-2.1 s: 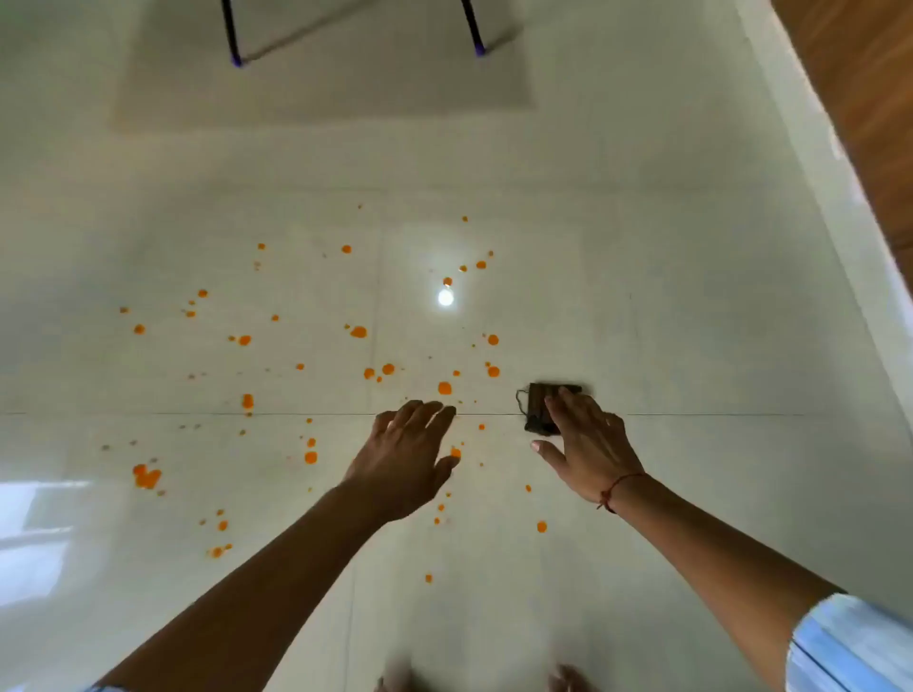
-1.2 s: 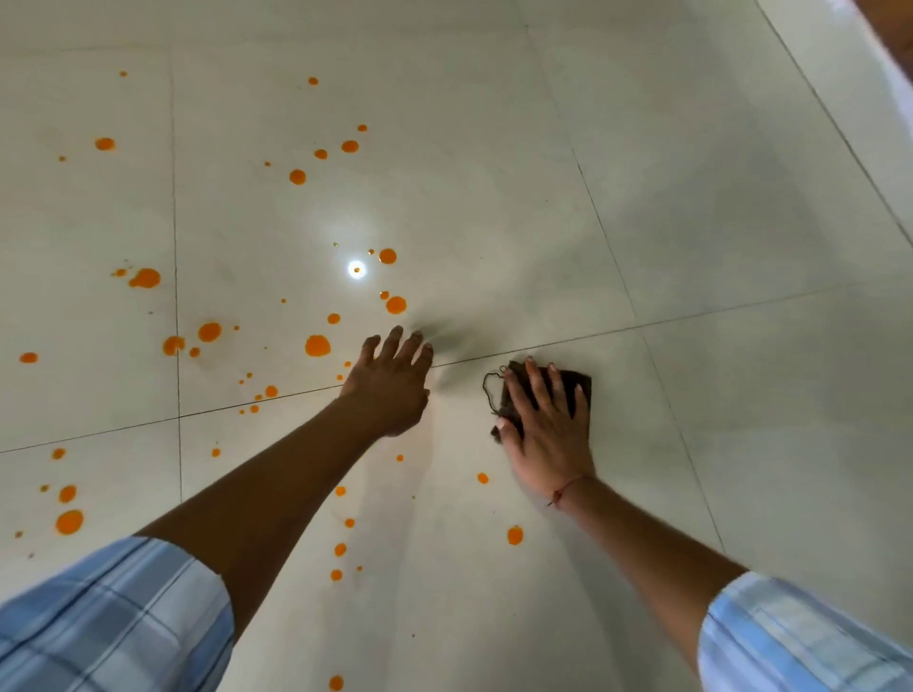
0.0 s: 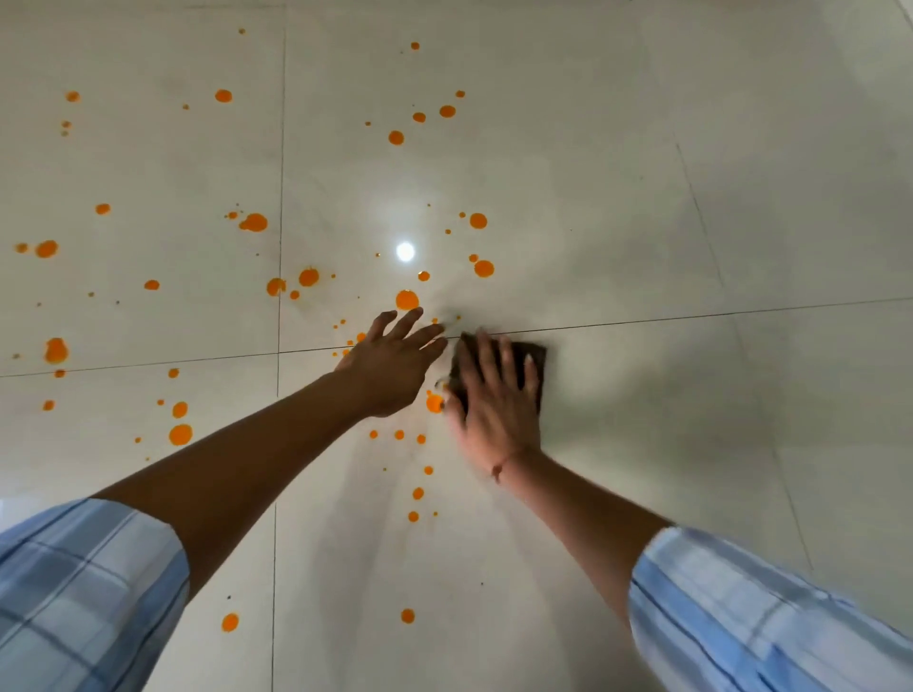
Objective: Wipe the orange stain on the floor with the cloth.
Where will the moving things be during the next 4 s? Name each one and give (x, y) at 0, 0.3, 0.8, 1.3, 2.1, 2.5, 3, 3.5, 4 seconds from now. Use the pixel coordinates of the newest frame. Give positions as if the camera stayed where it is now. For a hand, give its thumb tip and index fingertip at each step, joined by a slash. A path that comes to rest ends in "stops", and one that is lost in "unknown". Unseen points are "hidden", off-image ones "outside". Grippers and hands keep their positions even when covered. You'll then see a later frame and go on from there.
dark brown cloth: (498, 378) (507, 390) (414, 439) (388, 512) (426, 588) (338, 554) (235, 558) (148, 585) (139, 607)
left hand: (421, 366)/(444, 330) (414, 372)/(439, 336) (290, 460)/(306, 412) (263, 497)/(283, 444) (261, 572)/(270, 510) (198, 682)/(183, 626) outside/(92, 676) outside outside
right hand: (449, 393)/(466, 344) (464, 410)/(481, 358) (374, 475)/(375, 413) (363, 573)/(340, 508) (421, 656)/(374, 597) (336, 620)/(292, 569) (216, 621)/(186, 561) (139, 646)/(95, 595) (136, 678)/(85, 631)

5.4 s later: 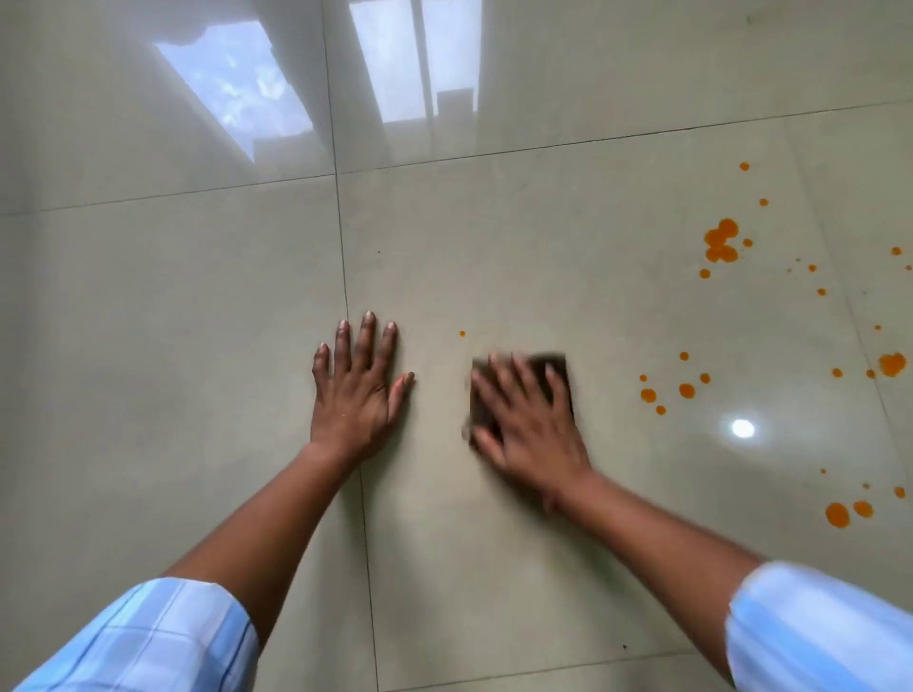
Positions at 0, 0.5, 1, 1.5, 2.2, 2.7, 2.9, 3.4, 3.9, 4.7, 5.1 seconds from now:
dark brown cloth: (521, 399) (431, 274) (480, 307) (603, 379) (715, 443) (831, 431) (864, 507) outside (841, 528) (842, 490) (859, 442)
left hand: (405, 376)/(387, 328) (386, 374)/(370, 329) (380, 359)/(366, 315) (456, 368)/(430, 321) (625, 373)/(606, 317) (742, 427)/(744, 370) (766, 444)/(779, 390) (762, 448)/(771, 392) (767, 458)/(789, 388) (785, 479)/(821, 381) (799, 368)/(879, 273)
right hand: (476, 431)/(476, 371) (400, 308)/(388, 257) (442, 336)/(441, 281) (561, 406)/(563, 348) (666, 458)/(676, 400) (772, 430)/(804, 385) (805, 494)/(842, 452) (848, 490)/(907, 465) (778, 509)/(826, 472) (787, 473)/(825, 434) (801, 426)/(846, 397)

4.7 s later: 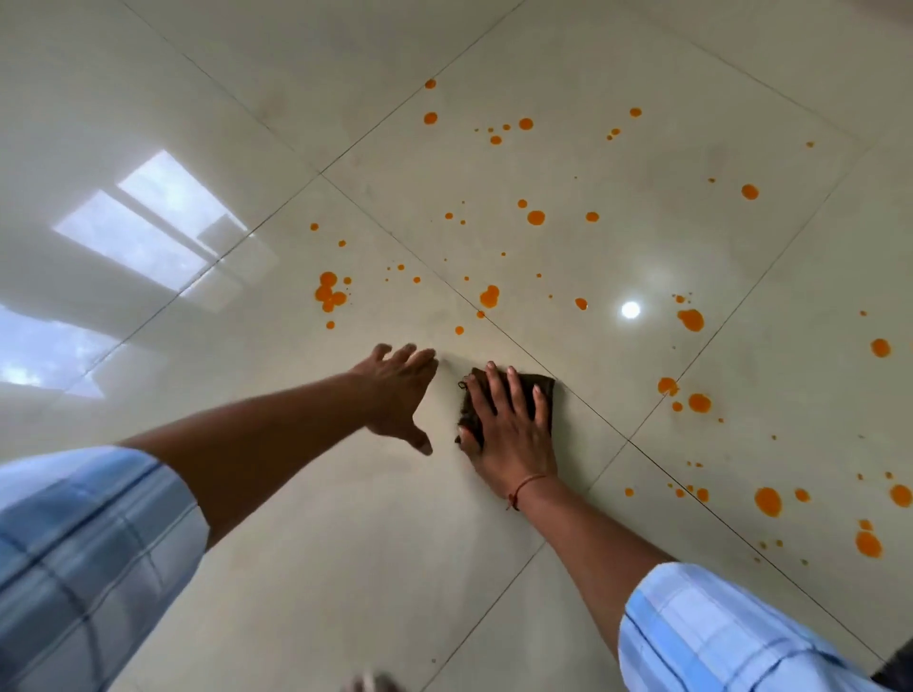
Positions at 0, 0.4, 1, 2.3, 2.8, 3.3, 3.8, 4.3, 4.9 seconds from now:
dark brown cloth: (508, 410) (499, 367) (480, 267) (343, 236) (348, 323) (379, 333) (418, 274) (445, 230) (511, 188)
left hand: (437, 447)/(436, 349) (419, 349)/(431, 245) (417, 350)/(431, 247) (311, 359)/(275, 267) (312, 354)/(273, 266) (312, 356)/(272, 264) (312, 360)/(308, 257) (374, 316)/(363, 216) (406, 305)/(444, 208)
right hand: (465, 427)/(476, 377) (459, 383)/(478, 338) (444, 280)/(464, 242) (310, 258)/(312, 222) (321, 354)/(313, 310) (358, 372)/(344, 326) (382, 299)/(389, 256) (412, 252)/(412, 215) (476, 199)/(488, 164)

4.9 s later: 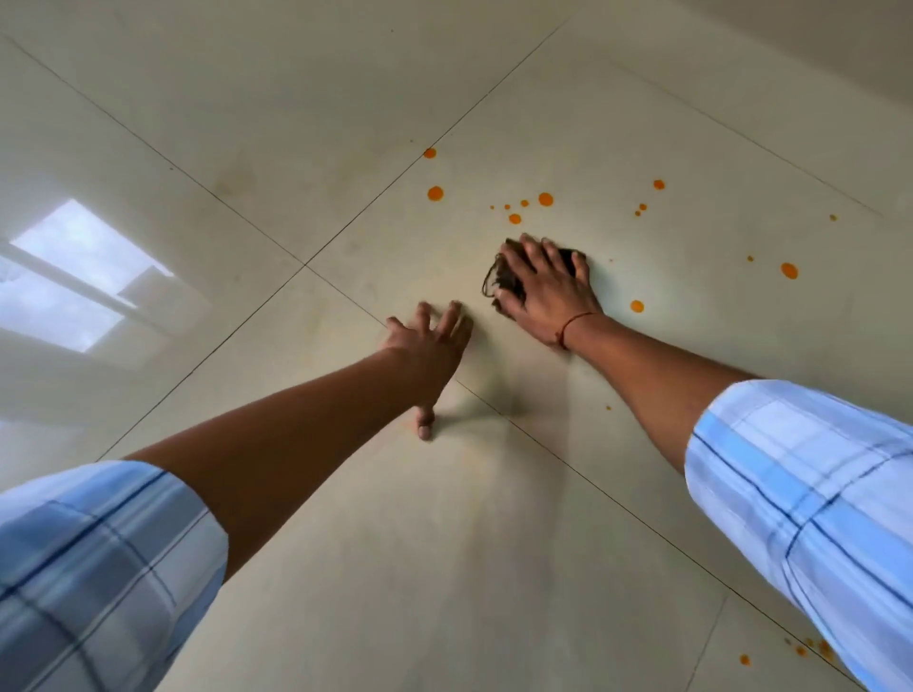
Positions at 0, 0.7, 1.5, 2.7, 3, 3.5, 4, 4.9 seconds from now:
dark brown cloth: (541, 278) (647, 325) (709, 385) (837, 550) (838, 614) (907, 630) outside outside
left hand: (435, 435)/(468, 308) (503, 422)/(552, 306) (533, 421)/(610, 341) (668, 551)/(750, 464) (667, 556)/(778, 477) (709, 587)/(812, 512) (815, 648)/(871, 541) (799, 638)/(874, 536)
right hand: (502, 293)/(509, 249) (606, 327)/(621, 288) (659, 384)/(681, 344) (775, 532)/(815, 498) (769, 588)/(810, 552) (842, 600)/(884, 569) (884, 650)/outside (904, 583)/outside

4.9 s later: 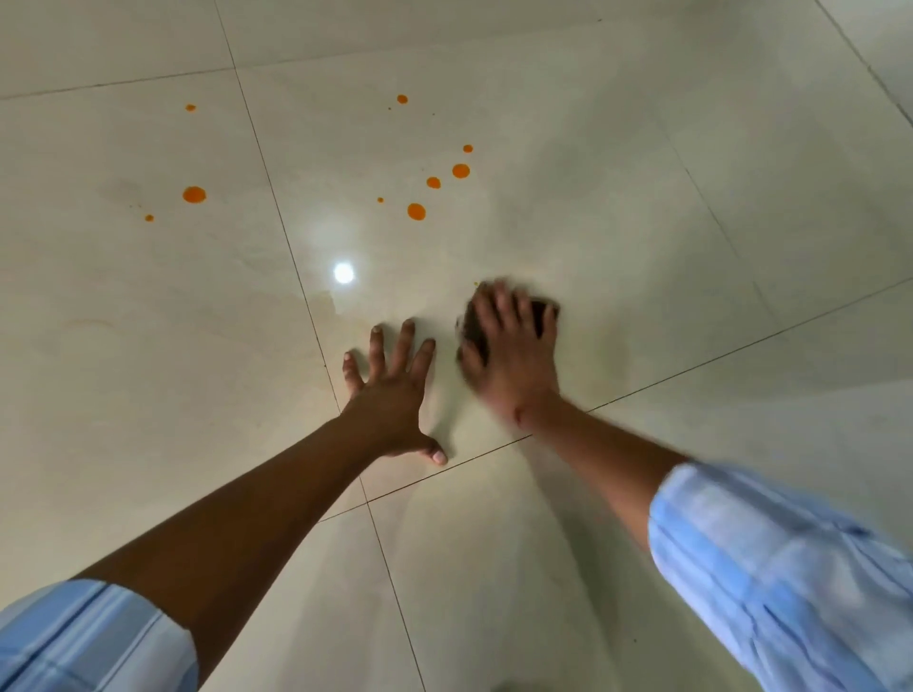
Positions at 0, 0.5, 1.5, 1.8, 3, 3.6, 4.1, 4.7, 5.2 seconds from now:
dark brown cloth: (509, 327) (510, 392) (356, 327) (362, 337) (150, 402) (38, 394) outside outside outside
left hand: (444, 463)/(426, 339) (413, 458)/(393, 336) (308, 498)/(241, 370) (291, 503)/(244, 365) (24, 570)/outside outside outside outside outside
right hand: (467, 347)/(485, 299) (473, 429)/(472, 366) (327, 369)/(307, 314) (328, 380)/(315, 325) (126, 460)/(92, 402) outside outside outside outside

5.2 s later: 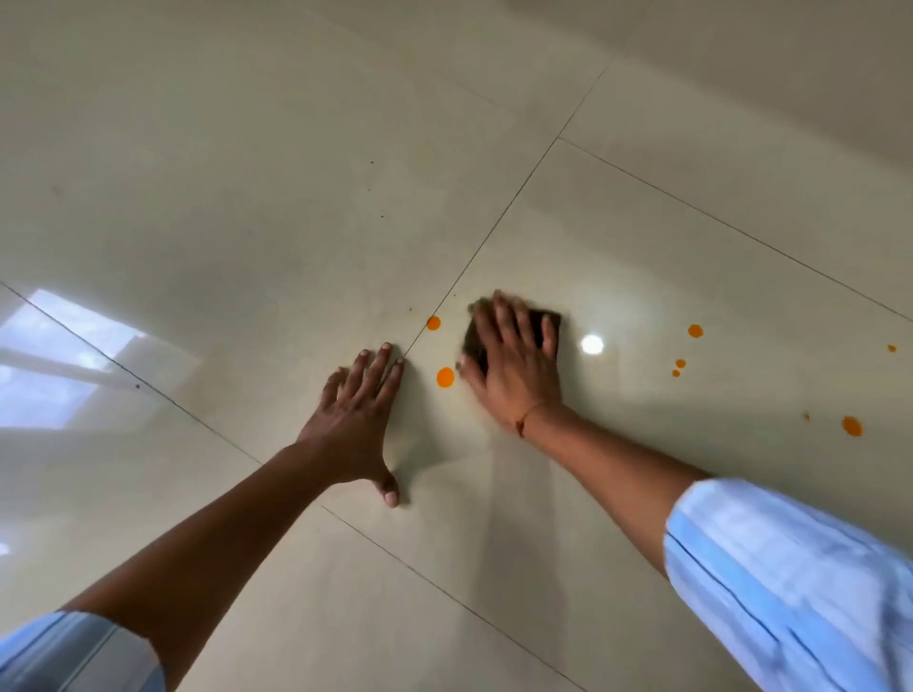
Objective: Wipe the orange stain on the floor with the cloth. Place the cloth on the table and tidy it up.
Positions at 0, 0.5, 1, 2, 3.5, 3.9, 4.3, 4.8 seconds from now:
dark brown cloth: (512, 340) (447, 410) (464, 379) (692, 300) (831, 396) (860, 433) (734, 565) hidden
left hand: (408, 507)/(393, 350) (402, 503)/(370, 360) (401, 499)/(368, 358) (594, 446)/(579, 318) (686, 475)/(727, 355) (686, 473)/(728, 355) (708, 540)/(671, 496) unknown
right hand: (468, 359)/(484, 310) (414, 447)/(405, 387) (433, 408)/(425, 354) (646, 309)/(661, 272) (785, 395)/(810, 358) (805, 424)/(835, 392) (768, 548)/(738, 509) unknown

